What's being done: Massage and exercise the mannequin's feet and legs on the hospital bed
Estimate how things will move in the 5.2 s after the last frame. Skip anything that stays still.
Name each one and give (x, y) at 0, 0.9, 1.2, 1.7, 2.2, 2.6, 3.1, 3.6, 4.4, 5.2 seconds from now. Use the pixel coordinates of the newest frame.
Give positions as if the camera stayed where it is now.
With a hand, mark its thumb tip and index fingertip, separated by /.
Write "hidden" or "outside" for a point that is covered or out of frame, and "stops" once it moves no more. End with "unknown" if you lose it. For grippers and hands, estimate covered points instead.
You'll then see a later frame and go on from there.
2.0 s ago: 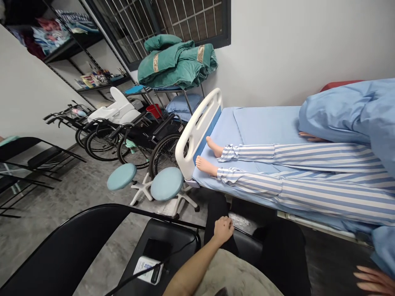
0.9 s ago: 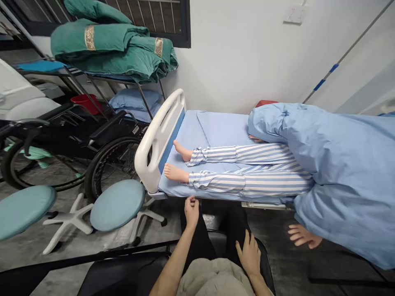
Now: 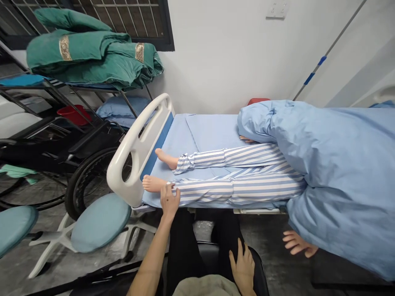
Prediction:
left hand: (176, 187)/(175, 185) (185, 166)/(186, 163) (187, 150)/(187, 156) (185, 144)/(187, 150) (210, 141)/(210, 149) (229, 139)/(230, 146) (254, 137)/(255, 144) (250, 143)/(249, 151) unknown
right hand: (232, 251)/(237, 240) (214, 205)/(211, 204) (195, 165)/(198, 173) (190, 144)/(189, 150) (215, 140)/(216, 146) (233, 138)/(232, 144) (259, 136)/(255, 141) (262, 142)/(261, 144) (184, 148)/(185, 152) (213, 141)/(212, 147)

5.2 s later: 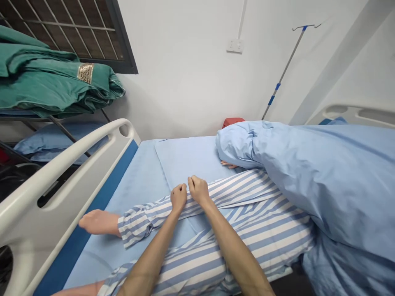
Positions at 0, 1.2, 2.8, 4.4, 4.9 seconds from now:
left hand: (185, 183)/(185, 192) (232, 172)/(235, 178) (162, 189)/(168, 192) (237, 174)/(238, 177) (222, 190)/(223, 198)
right hand: (190, 180)/(190, 188) (245, 165)/(241, 169) (173, 182)/(178, 192) (257, 166)/(253, 171) (250, 177)/(250, 181)

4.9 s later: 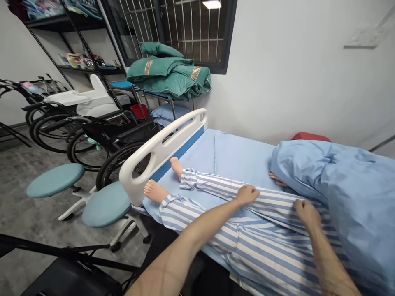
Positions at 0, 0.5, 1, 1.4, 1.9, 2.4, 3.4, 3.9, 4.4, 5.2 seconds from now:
left hand: (256, 191)/(254, 197) (187, 204)/(184, 208) (190, 192)/(188, 199) (197, 193)/(194, 201) (216, 207)/(211, 214) (250, 225)/(243, 233) (300, 248)/(296, 265) (211, 202)/(209, 213) (210, 204)/(209, 210) (217, 232)/(216, 224)
right hand: (296, 200)/(294, 204) (203, 205)/(209, 217) (196, 200)/(199, 211) (202, 202)/(205, 215) (232, 215)/(234, 229) (267, 233)/(266, 247) (333, 258)/(324, 261) stops

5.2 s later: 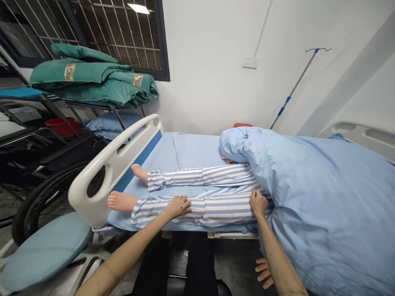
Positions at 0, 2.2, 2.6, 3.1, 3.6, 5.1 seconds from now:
right hand: (254, 192)/(254, 196) (153, 189)/(155, 199) (166, 188)/(169, 198) (192, 186)/(192, 195) (218, 191)/(216, 199) (254, 194)/(253, 197)

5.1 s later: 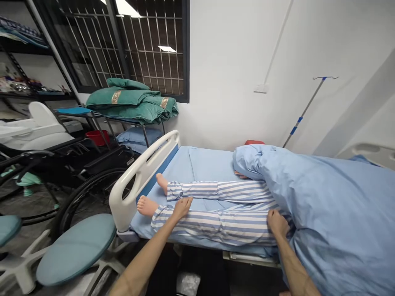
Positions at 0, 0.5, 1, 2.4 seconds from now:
right hand: (272, 210)/(271, 214) (188, 200)/(188, 207) (192, 196)/(192, 206) (272, 207)/(267, 214)

